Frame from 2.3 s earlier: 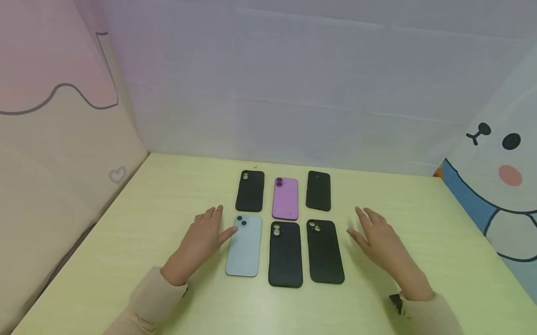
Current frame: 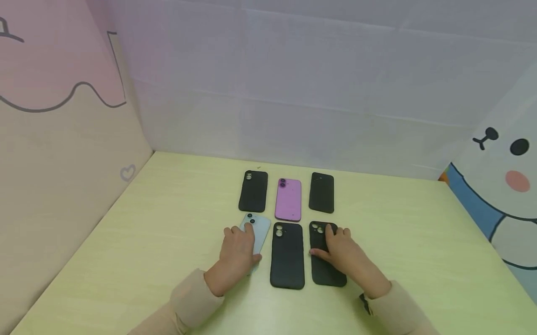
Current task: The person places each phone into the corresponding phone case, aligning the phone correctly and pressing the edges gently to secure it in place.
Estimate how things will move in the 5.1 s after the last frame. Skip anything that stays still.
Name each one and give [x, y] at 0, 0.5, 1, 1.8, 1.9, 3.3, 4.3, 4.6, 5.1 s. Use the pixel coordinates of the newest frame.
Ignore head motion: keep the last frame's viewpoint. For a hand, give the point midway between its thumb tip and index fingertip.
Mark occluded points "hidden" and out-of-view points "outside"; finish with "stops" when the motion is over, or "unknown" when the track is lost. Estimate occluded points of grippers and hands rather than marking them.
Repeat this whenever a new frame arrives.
light blue phone: [253, 242] [254, 241] [256, 241] [252, 242] [251, 243] [249, 240] [254, 223] [257, 219] [266, 217]
black phone case with diagonal camera holes: [326, 254] [327, 254] [327, 254] [331, 249] [332, 250] [331, 241] [328, 225] [324, 222] [316, 220]
left hand: [251, 247] [251, 246] [251, 243] [247, 234] [245, 235] [241, 225] [243, 211] [246, 207] [253, 205]
right hand: [319, 239] [319, 238] [320, 236] [333, 230] [334, 231] [336, 223] [338, 210] [335, 208] [329, 205]

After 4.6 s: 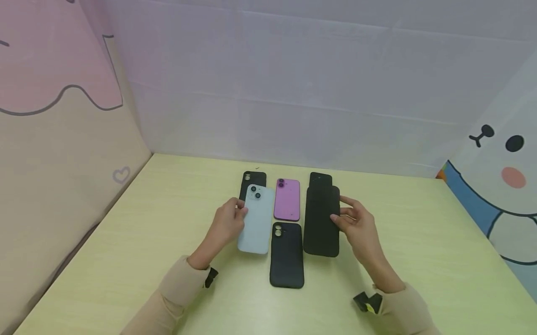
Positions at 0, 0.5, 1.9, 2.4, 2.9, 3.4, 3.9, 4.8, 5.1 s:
light blue phone: [256, 220] [265, 217] [272, 217] [270, 219] [269, 222] [268, 224] hidden hidden hidden
black phone case with diagonal camera holes: [322, 221] [315, 219] [297, 219] [291, 219] [289, 219] stops
left hand: [244, 208] [252, 205] [265, 206] [266, 207] [269, 208] [269, 207] [270, 206] stops
right hand: [334, 207] [327, 205] [309, 208] [304, 207] [301, 208] stops

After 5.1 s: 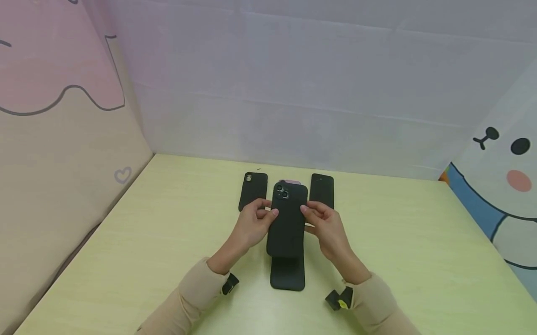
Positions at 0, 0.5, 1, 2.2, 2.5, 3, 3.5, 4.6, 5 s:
black phone case with diagonal camera holes: [287, 221] [289, 224] [288, 225] [304, 209] [302, 207] [299, 208] [298, 210] [298, 215] [297, 216]
right hand: [301, 206] [304, 208] [306, 207] [326, 196] stops

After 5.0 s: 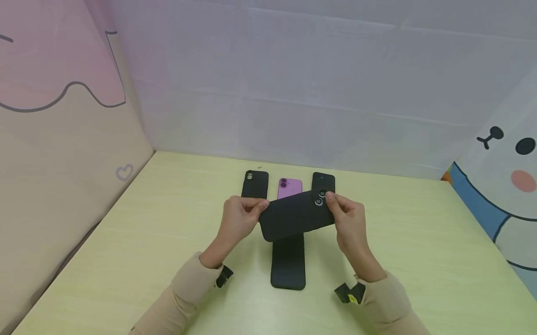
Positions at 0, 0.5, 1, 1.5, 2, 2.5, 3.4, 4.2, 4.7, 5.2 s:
black phone case with diagonal camera holes: [297, 215] [297, 216] [296, 213] [296, 215] [295, 215] [301, 211] [303, 208] [298, 206] [291, 201] [285, 206]
left hand: [268, 204] [268, 205] [266, 199] [266, 201] [267, 202] [274, 205] [279, 217] [272, 208] [264, 197] [256, 192]
right hand: [325, 194] [324, 193] [323, 192] [320, 193] [322, 194] [329, 190] [332, 190] [328, 194] [323, 196] [311, 214]

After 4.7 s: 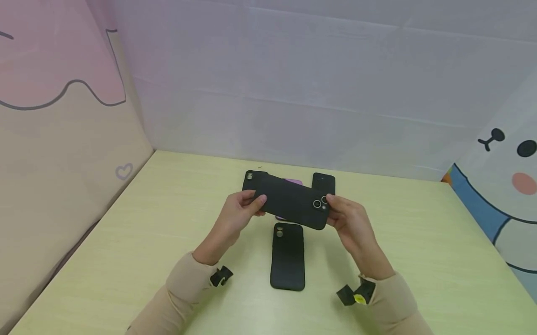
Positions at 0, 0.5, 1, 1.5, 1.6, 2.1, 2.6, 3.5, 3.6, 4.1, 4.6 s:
black phone case with diagonal camera holes: [291, 202] [285, 206] [288, 207] [285, 203] [284, 203] [286, 217] [294, 202] [300, 213] [302, 217] [306, 225] [311, 225]
left hand: [264, 197] [256, 192] [260, 193] [262, 196] [261, 196] [266, 199] [281, 214] [290, 228] [291, 232] [292, 241] [296, 240]
right hand: [323, 197] [311, 214] [312, 215] [308, 214] [307, 216] [302, 222] [309, 210] [315, 203] [317, 202] [325, 200] [327, 199]

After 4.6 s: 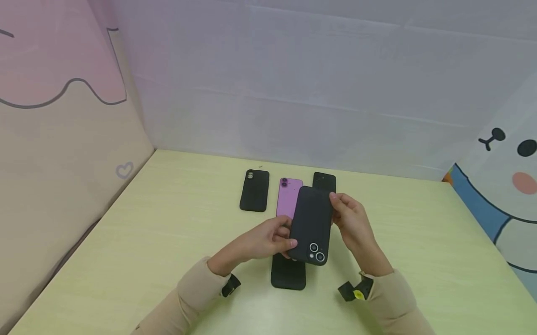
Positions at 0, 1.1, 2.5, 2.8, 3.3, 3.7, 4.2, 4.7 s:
black phone case with diagonal camera holes: [311, 224] [310, 220] [324, 219] [333, 221] [348, 226] [357, 230] [362, 234] [362, 236]
left hand: [296, 238] [297, 232] [299, 229] [286, 217] [273, 201] [262, 194] [254, 194] [256, 196]
right hand: [328, 198] [318, 209] [337, 209] [347, 210] [361, 215] [369, 219] [372, 222] [372, 225]

